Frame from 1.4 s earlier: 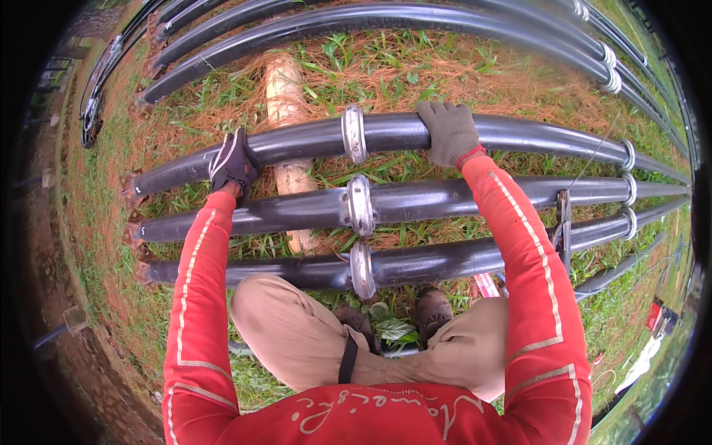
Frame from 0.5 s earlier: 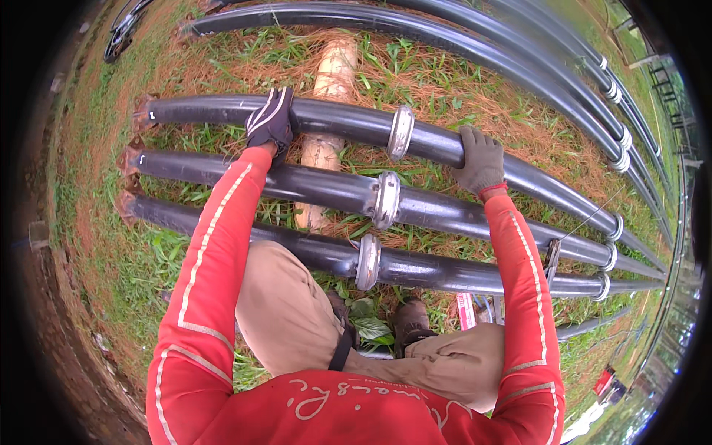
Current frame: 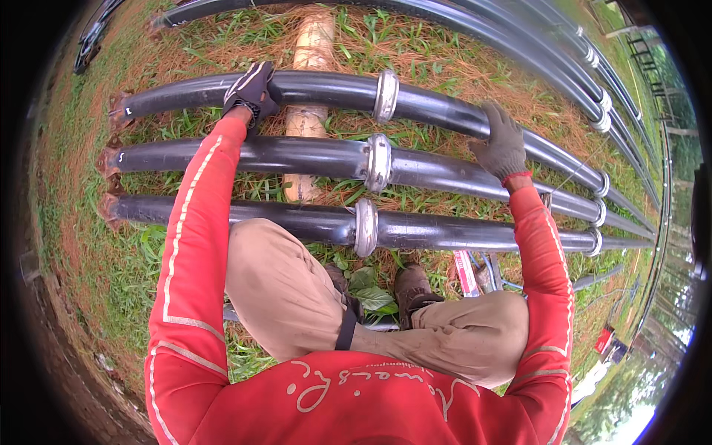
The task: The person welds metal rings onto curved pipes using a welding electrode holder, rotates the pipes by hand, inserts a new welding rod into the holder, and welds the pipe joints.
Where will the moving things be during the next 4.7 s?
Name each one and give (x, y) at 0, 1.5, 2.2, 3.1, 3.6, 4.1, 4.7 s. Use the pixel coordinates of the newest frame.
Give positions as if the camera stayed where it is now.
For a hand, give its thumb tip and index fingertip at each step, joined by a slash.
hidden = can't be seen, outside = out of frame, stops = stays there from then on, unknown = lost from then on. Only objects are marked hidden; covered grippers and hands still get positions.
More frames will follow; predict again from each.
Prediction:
black metal pipe with silver rings: (428, 107) (463, 115) (449, 109) (422, 95) (433, 101) (436, 101) (439, 106)
welding electrode holder with rod: (547, 202) (547, 202) (537, 221) (536, 235) (531, 220) (512, 212) (523, 214)
left hand: (272, 103)/(270, 68) (298, 86)/(280, 52) (293, 85)/(292, 54) (295, 75)/(294, 72) (303, 82)/(303, 79) (303, 81)/(304, 75) (309, 84)/(312, 81)
right hand: (476, 143)/(485, 105) (479, 272)/(490, 261) (524, 253)/(541, 243) (509, 278)/(531, 260) (514, 266)/(541, 243) (506, 262)/(527, 237) (511, 261)/(535, 242)

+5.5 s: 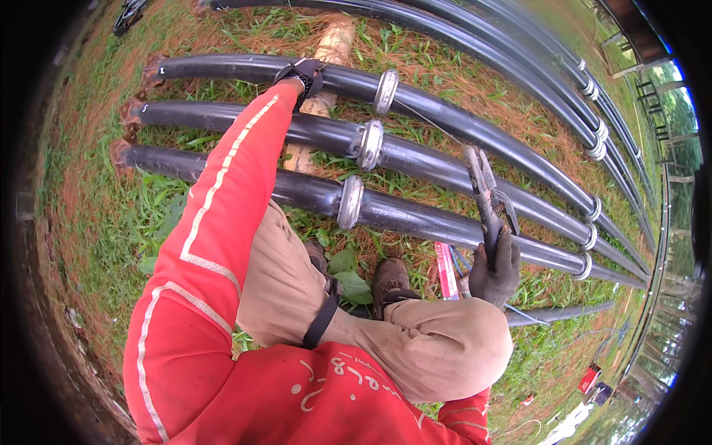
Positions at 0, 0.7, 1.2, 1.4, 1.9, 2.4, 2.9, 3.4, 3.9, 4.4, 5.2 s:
welding electrode holder with rod: (487, 198) (502, 209) (525, 236) (531, 238) (525, 218) (514, 218) (524, 232) (489, 215) (480, 200) (482, 183) (477, 181)
thin bent filler wire: hidden hidden hidden (335, 3) (479, 131) (469, 173) (384, 88) (405, 103) (392, 102) (382, 104) (373, 106)
left hand: (313, 73)/(319, 70) (313, 68)/(314, 72) (291, 59)/(297, 47) (340, 41)/(347, 31) (492, 163)/(486, 156) (465, 217)/(465, 204) (385, 114)/(386, 112) (381, 122)/(376, 123) (373, 118)/(369, 116) (363, 119)/(360, 115) (356, 119)/(356, 112)
right hand: (481, 249)/(506, 227) (478, 255)/(494, 238) (484, 253)/(493, 249) (487, 248)/(494, 245) (469, 246)/(480, 235) (466, 243)/(478, 233) (480, 256)/(495, 247) (464, 251)/(492, 238) (459, 241)/(487, 224) (466, 223)/(490, 203) (460, 221)/(485, 198)

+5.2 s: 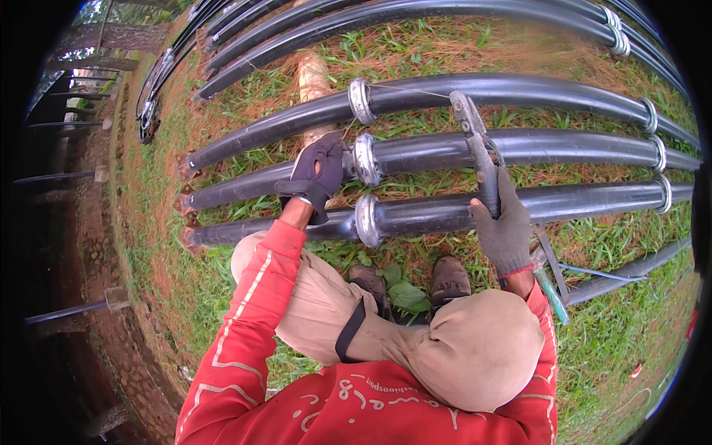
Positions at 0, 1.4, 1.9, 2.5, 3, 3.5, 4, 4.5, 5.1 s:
welding electrode holder with rod: (479, 150) (486, 159) (475, 147) (475, 146) (484, 158) (472, 133) (468, 117) (476, 124) (490, 144)
thin bent filler wire: (350, 125) (352, 126) (350, 123) (350, 123) (319, 116) (316, 108) (327, 108) (331, 107) (334, 105)
left hand: (338, 144)/(340, 137) (338, 145)/(339, 135) (338, 145)/(338, 134) (333, 145)/(334, 134) (319, 128)/(321, 121) (318, 115)/(319, 110) (327, 118)/(319, 108) (326, 117)/(326, 107) (327, 116)/(327, 108)
right hand: (478, 202)/(499, 165) (487, 214)/(511, 179) (480, 203)/(501, 166) (479, 198)/(498, 159) (489, 214)/(511, 178) (500, 189)/(504, 140) (505, 167)/(499, 114) (507, 180)/(509, 128) (496, 203)/(513, 166)

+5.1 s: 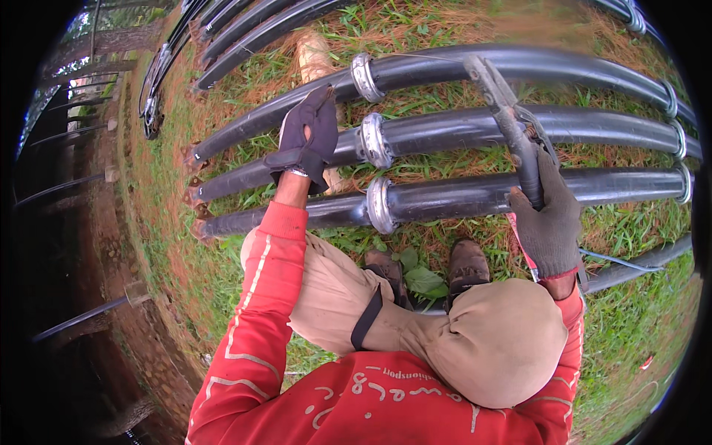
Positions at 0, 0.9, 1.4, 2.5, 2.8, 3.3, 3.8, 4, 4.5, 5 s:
thin bent filler wire: (336, 85) (340, 81) (339, 83) (347, 84) (357, 89) (354, 88) (376, 88) stops
left hand: (328, 98)/(329, 89) (331, 104)/(327, 97) (333, 103)/(329, 91) (338, 106)/(334, 93) (343, 111)/(345, 99) (343, 111)/(344, 96) (360, 123)/(364, 102) (360, 124)/(364, 104) (357, 122)/(361, 101) (357, 118)/(360, 100)
right hand: (519, 191)/(537, 149) (512, 190)/(528, 147) (514, 189)/(532, 147) (508, 184)/(528, 145) (507, 188)/(525, 145) (504, 188)/(522, 147) (508, 188)/(524, 147) (504, 187)/(521, 149) (502, 188)/(519, 149) (504, 190)/(525, 150)

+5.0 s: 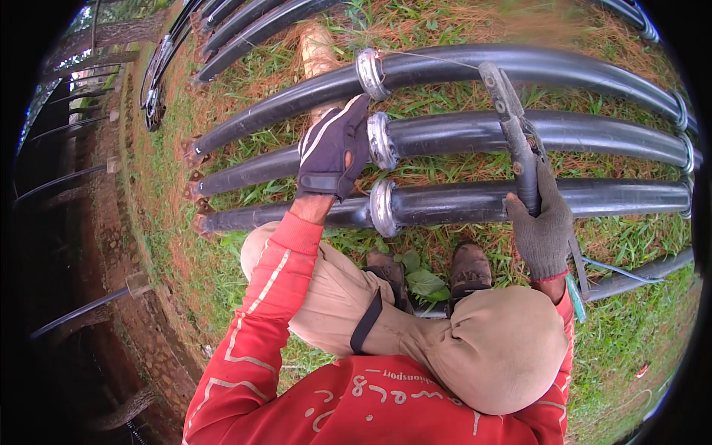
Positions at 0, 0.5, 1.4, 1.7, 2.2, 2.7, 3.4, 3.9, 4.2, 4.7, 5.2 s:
welding electrode holder with rod: (515, 130) (511, 130) (513, 130) (513, 129) (511, 130) (519, 127) (512, 130) (513, 129) (515, 130) (510, 130) (527, 143)
thin bent filler wire: (380, 85) (381, 84) (378, 84) (379, 83) (378, 83) (379, 83) (379, 83) (384, 86) (387, 88) (385, 90) (385, 99)
left hand: (361, 119)/(365, 100) (363, 120)/(368, 99) (361, 117)/(363, 99) (360, 117)/(362, 99) (361, 118)/(363, 98) (360, 117)/(362, 97) (359, 118)/(363, 98) (361, 128)/(367, 102) (364, 125)/(371, 104) (362, 130)/(369, 108) (362, 140)/(369, 116)
right hand: (512, 199)/(534, 158) (511, 197)/(531, 156) (513, 196)/(534, 157) (513, 197)/(532, 156) (512, 197)/(531, 158) (514, 194)/(535, 154) (511, 197)/(531, 158) (509, 196)/(528, 156) (514, 197)/(533, 158) (509, 195)/(530, 156) (526, 210)/(548, 177)

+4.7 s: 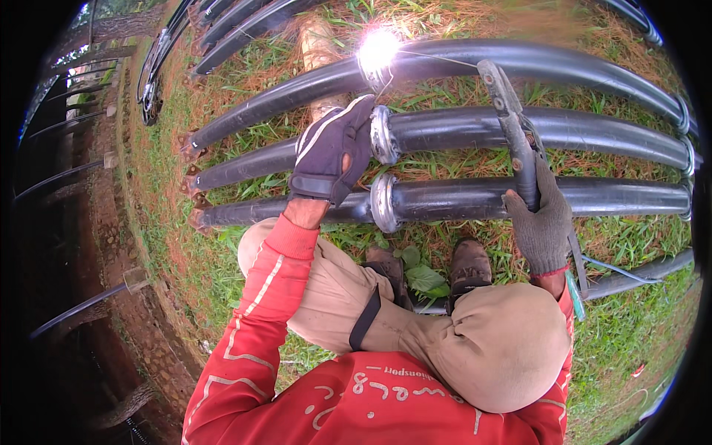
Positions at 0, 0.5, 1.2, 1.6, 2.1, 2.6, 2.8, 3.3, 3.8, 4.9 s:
welding electrode holder with rod: (514, 127) (531, 140) (518, 149) (518, 149) (515, 151) (517, 150) (512, 148) (519, 148) stops
thin bent filler wire: (387, 83) (387, 92) (385, 95) stops
left hand: (363, 123)/(370, 101) (363, 134)/(371, 109) (360, 137)/(368, 113) (363, 140)/(373, 117) (362, 141)/(372, 116) (361, 136)/(370, 113) (361, 138)/(369, 114) (360, 136)/(369, 112) (362, 134)/(369, 113) (366, 139)/(376, 113)
right hand: (512, 193)/(533, 153) (528, 208)/(551, 175) (515, 214)/(534, 175) (517, 215)/(533, 177) (515, 215)/(533, 177) (516, 214)/(533, 176) (513, 214)/(529, 175) (517, 214)/(539, 178) stops

